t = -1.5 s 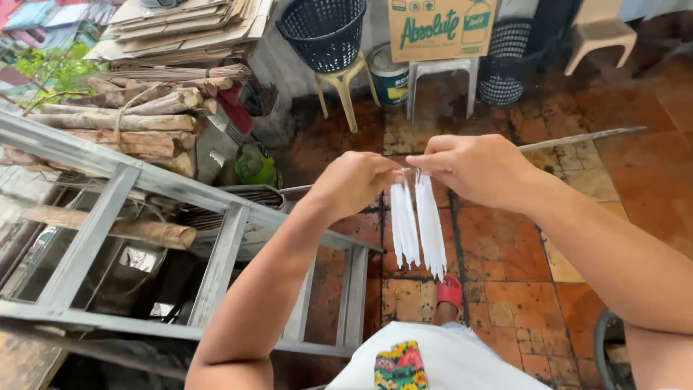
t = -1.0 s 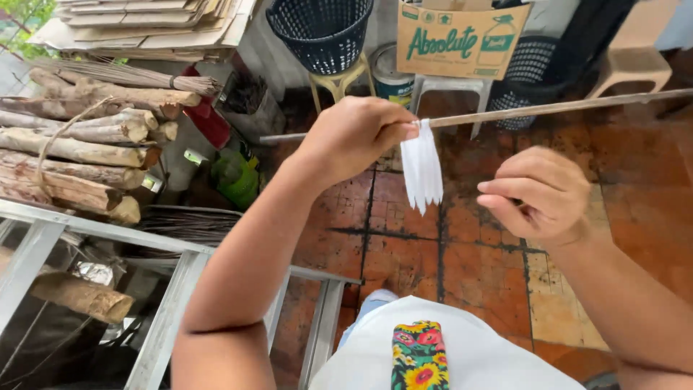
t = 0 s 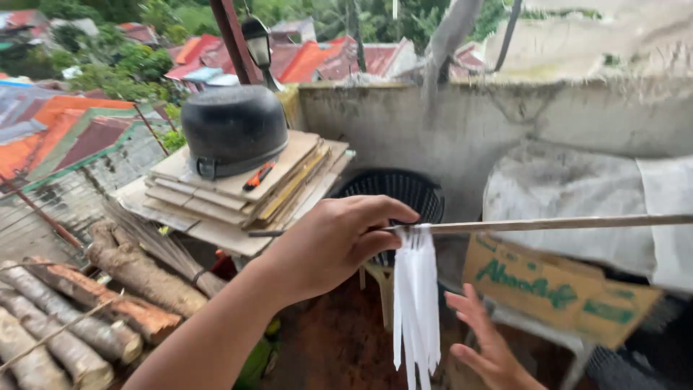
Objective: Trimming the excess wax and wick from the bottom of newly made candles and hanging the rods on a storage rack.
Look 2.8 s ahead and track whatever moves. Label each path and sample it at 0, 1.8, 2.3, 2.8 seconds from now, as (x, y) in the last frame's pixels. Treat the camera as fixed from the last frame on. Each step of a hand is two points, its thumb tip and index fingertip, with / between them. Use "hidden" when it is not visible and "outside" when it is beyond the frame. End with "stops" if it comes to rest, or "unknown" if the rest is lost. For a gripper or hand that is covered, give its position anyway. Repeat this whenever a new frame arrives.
bunch of white taper candles: (416, 303) outside outside outside
thin wooden rod: (482, 226) hidden outside outside
left hand: (398, 236)/(415, 221) outside outside outside

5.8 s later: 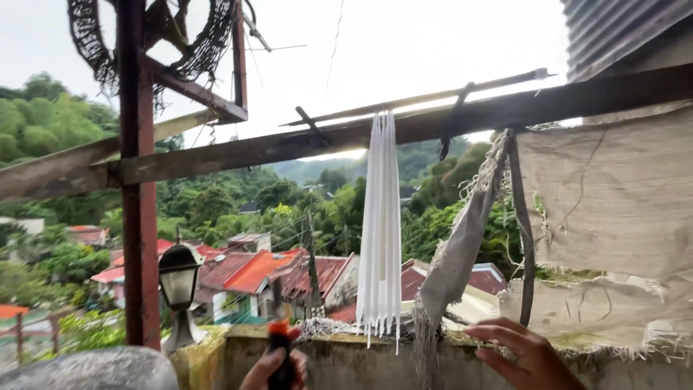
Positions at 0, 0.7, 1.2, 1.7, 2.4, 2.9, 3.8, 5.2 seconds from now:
bunch of white taper candles: (380, 227) (403, 219) (402, 214) (394, 215) (397, 217) (396, 213) (397, 214) (403, 213)
knife with orange and black handle: (278, 330) (373, 250) (357, 249) (353, 255) (368, 283) (374, 282) (383, 286) (368, 290)
left hand: (279, 351)/(299, 333) (402, 285)/(383, 262) (374, 271)/(365, 256) (349, 277)/(354, 257) (371, 293)/(361, 277) (375, 286)/(366, 276) (378, 285)/(368, 286) (366, 297)/(376, 284)
right hand: (480, 353)/(467, 332) (407, 296)/(423, 287) (409, 297)/(413, 281) (394, 282)/(393, 269) (397, 290)/(386, 277) (400, 288)/(389, 279) (416, 293)/(401, 303) (416, 297)/(424, 289)

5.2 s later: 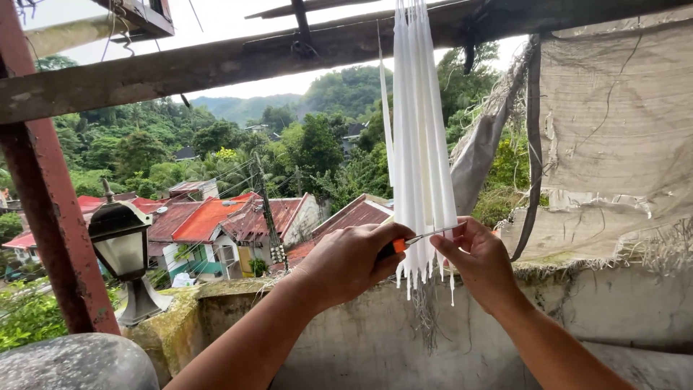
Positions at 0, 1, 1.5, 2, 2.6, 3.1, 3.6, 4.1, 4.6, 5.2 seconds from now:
knife with orange and black handle: (398, 245) (414, 236) (421, 239) (410, 247) (414, 243) (406, 243) (408, 240) (419, 242) (410, 245) (392, 244)
left hand: (398, 255)/(406, 237) (404, 236)/(392, 237) (417, 246)/(399, 239) (409, 250)/(389, 249) (416, 255)/(421, 238) (407, 253)/(412, 238) (402, 245)/(396, 237) (417, 244)/(399, 243) (412, 245)/(390, 248) (403, 253)/(403, 238)
right hand: (439, 244)/(445, 234) (451, 238)/(433, 247) (451, 242)/(435, 258) (456, 270)/(444, 293) (439, 243)/(443, 236) (427, 241)/(428, 237) (440, 244)/(424, 240) (447, 244)/(432, 259) (453, 249)/(441, 264) (449, 266)/(454, 264)

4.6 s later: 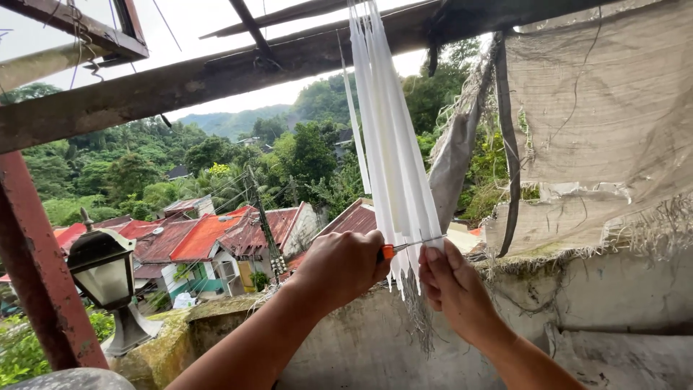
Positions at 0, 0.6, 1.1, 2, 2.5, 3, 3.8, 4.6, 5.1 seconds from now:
knife with orange and black handle: (388, 251) (367, 252) (375, 258) (387, 250) (401, 248) (395, 254) (383, 254) (378, 248) (391, 249)
left hand: (389, 252)/(368, 256) (378, 261)/(378, 245) (375, 264)/(381, 249) (377, 252)/(369, 254) (393, 253)/(378, 256) (391, 257)/(373, 262) (389, 266)/(393, 247) (365, 259)/(368, 244) (387, 257)/(378, 251)
right hand: (431, 253)/(420, 268) (428, 270)/(434, 267) (413, 249)/(409, 251) (430, 247)/(421, 268) (424, 251)/(417, 274) (434, 254)/(426, 276) (405, 249)/(408, 248) (414, 248)/(406, 257) (423, 250)/(410, 268)

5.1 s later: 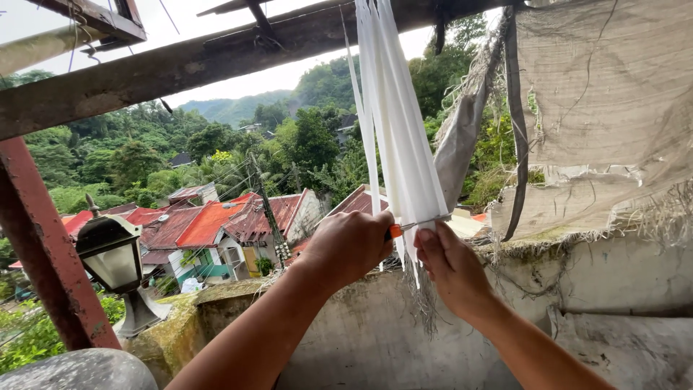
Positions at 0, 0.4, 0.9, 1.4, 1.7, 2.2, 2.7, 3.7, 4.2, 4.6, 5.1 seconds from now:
knife with orange and black handle: (395, 231) (394, 232) (366, 240) (377, 243) (376, 243) (383, 233) (394, 231) (360, 249) (382, 237) (390, 230) (387, 236)
left hand: (391, 240)/(382, 233) (389, 242)/(378, 240) (369, 247)/(362, 251) (379, 254)/(386, 233) (370, 252)/(377, 237) (373, 245)/(369, 236) (388, 237)/(375, 240) (352, 261)/(345, 257) (370, 251)/(369, 236) (380, 241)/(376, 231) (385, 239)/(372, 244)
right hand: (427, 232)/(414, 250) (433, 233)/(421, 252) (416, 331)/(418, 311) (398, 238)/(401, 233) (405, 239)/(397, 238) (414, 233)/(398, 243) (421, 236)/(414, 251) (390, 227)/(396, 239) (418, 228)/(404, 236) (416, 231)/(406, 245) (430, 237)/(423, 254)

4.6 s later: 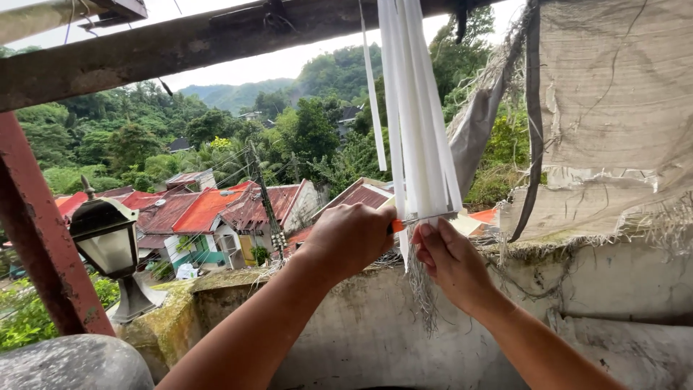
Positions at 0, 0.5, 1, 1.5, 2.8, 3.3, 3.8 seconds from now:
bunch of white taper candles: (415, 114) (413, 109) (407, 99) stops
knife with orange and black handle: (397, 225) (395, 232) (362, 236) (362, 229) (287, 313) hidden hidden
left hand: (387, 237)/(383, 226) (393, 235)/(379, 240) (364, 243)/(359, 240) (352, 237)/(348, 232) (283, 337)/(278, 324) unknown
right hand: (425, 228)/(413, 242) (440, 235)/(431, 252) (409, 300)/(422, 281) (392, 234)/(392, 227) outside/(384, 336) (504, 229)/(499, 157) (562, 49)/outside

